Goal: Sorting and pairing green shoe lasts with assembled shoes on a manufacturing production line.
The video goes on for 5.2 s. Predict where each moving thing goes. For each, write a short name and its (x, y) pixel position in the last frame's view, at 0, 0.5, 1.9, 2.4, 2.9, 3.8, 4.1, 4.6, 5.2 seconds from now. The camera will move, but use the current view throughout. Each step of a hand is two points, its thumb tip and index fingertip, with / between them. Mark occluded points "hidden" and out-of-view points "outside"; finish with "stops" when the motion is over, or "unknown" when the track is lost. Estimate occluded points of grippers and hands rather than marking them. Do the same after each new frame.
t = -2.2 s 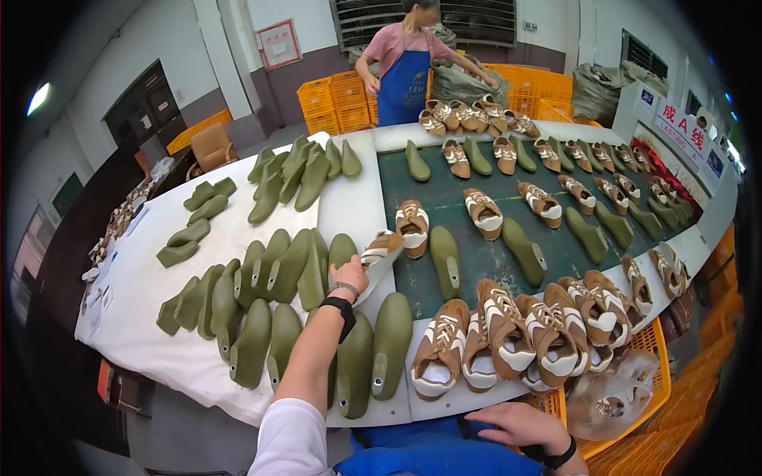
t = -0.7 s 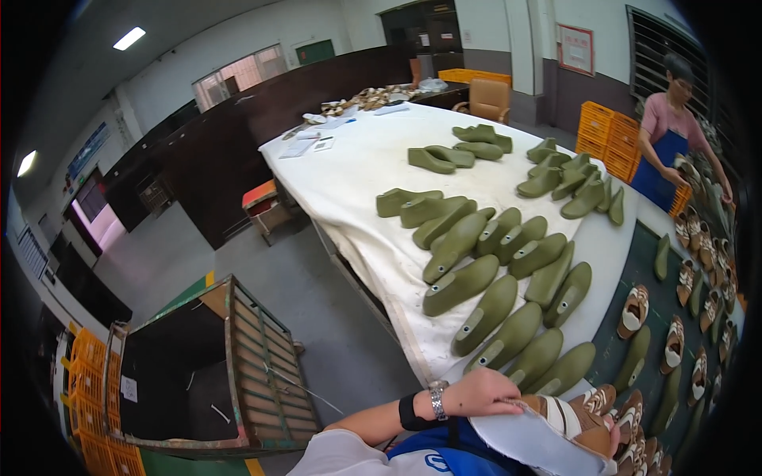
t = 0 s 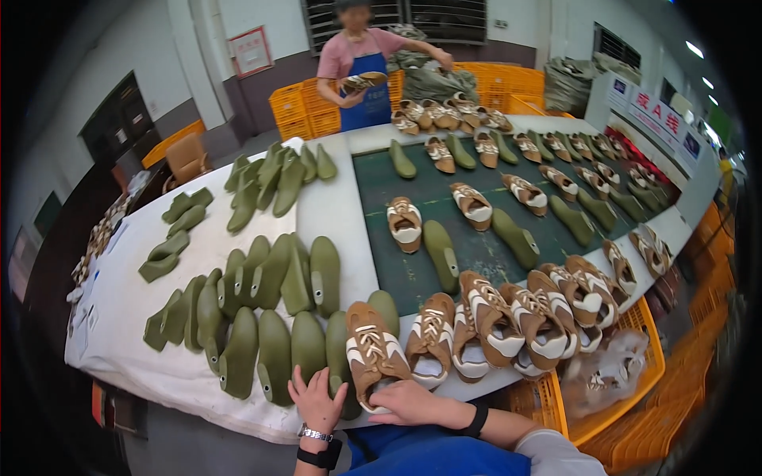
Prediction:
brown and white sneaker: (375, 355) (350, 340) (362, 326) (363, 327) (374, 329) (326, 346) (328, 344) (334, 346) (323, 352)
green shoe last: (383, 313) (383, 313) (383, 313) (383, 313) (383, 313) (377, 301) (395, 271) (398, 270) (417, 267)
left hand: (347, 387)/(328, 372) (368, 407)/(328, 367) (364, 390)/(345, 368) (366, 392)/(340, 368) (380, 395)/(357, 367) (361, 401)/(329, 390) (363, 403)/(329, 388) (365, 406)/(332, 391) (341, 401)/(312, 382)
right hand: (373, 420)/(380, 405) (343, 398)/(349, 384) (347, 387)/(360, 387) (348, 388)/(362, 388) (374, 393)/(377, 378) (387, 350)/(381, 338) (404, 295)/(395, 284) (404, 286)/(397, 277) (487, 341)/(492, 328)

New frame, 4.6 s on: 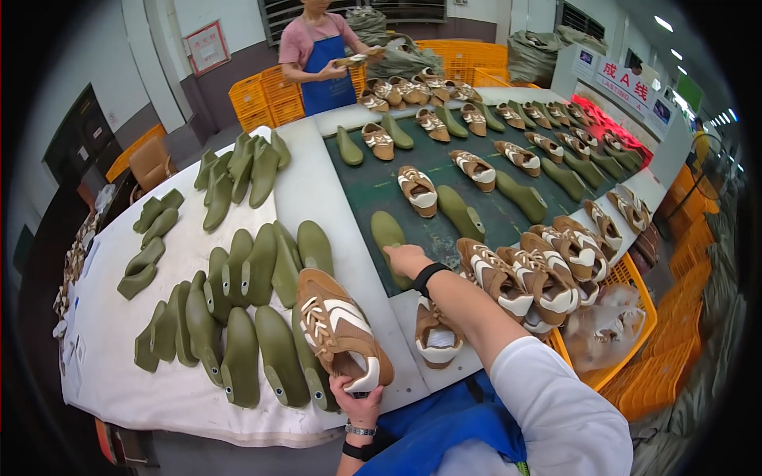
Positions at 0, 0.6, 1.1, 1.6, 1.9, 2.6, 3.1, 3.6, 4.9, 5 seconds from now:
brown and white sneaker: (341, 331) (329, 340) (402, 313) (423, 311) (421, 311) (405, 321) (378, 262) (360, 204) (381, 194) (381, 194)
green shoe last: (389, 244) (417, 232) stops
left hand: (385, 387)/(347, 379) (360, 387)/(323, 373) (419, 362)/(388, 344) (438, 360)/(410, 344) (443, 353)/(414, 342) (435, 370)/(401, 353) (382, 295)/(361, 268) (367, 232)/(353, 212) (393, 343)/(379, 307) (383, 353)/(367, 318)
right hand: (397, 259)/(389, 251) (498, 300)/(501, 286) (601, 241)/(601, 237) (610, 247)/(610, 245) (606, 239)/(611, 247) (553, 272)/(547, 249) (529, 291)/(527, 274) (531, 298)/(530, 280) (527, 300)/(525, 281) (518, 312)/(514, 293)

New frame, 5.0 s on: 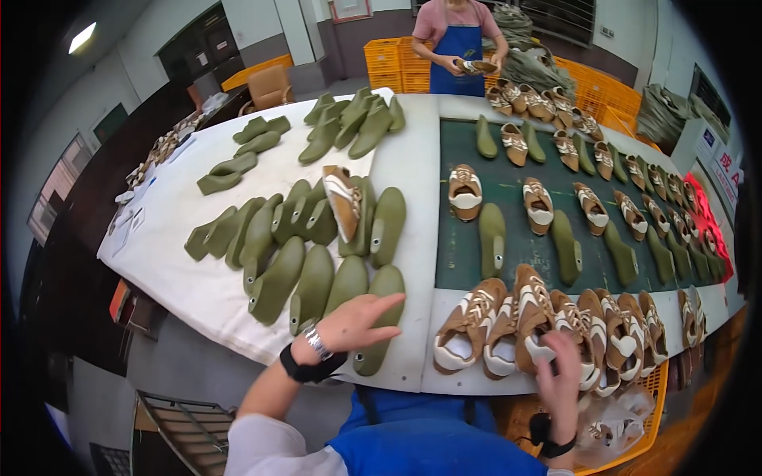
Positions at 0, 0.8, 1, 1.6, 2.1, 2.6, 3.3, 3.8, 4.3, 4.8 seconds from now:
brown and white sneaker: (343, 202) (343, 194) (347, 195) (331, 270) (382, 288) (395, 289) (460, 299) (448, 303) (413, 304) (410, 300)
brown and white sneaker: hidden (217, 188) (217, 188) (217, 188) (295, 161) (315, 150) (339, 223) (513, 310) (483, 312) (455, 314)
left hand: (397, 333)/(401, 295) (368, 245)/(366, 223) (364, 228)/(358, 227) (283, 242)/(286, 246) (324, 168)/(319, 146) (315, 162)/(308, 151) (318, 267)/(290, 241) (425, 357)/(420, 315) (394, 337)/(380, 312) (356, 334)/(348, 315)
right hand: (537, 362)/(543, 342) (361, 352)/(366, 344) (362, 351)/(368, 342) (401, 323)/(412, 279) (400, 350)/(414, 343) (406, 349)/(418, 343) (458, 349)/(465, 338) (459, 358)/(470, 350) (460, 357)/(469, 349) (468, 348)/(475, 342)

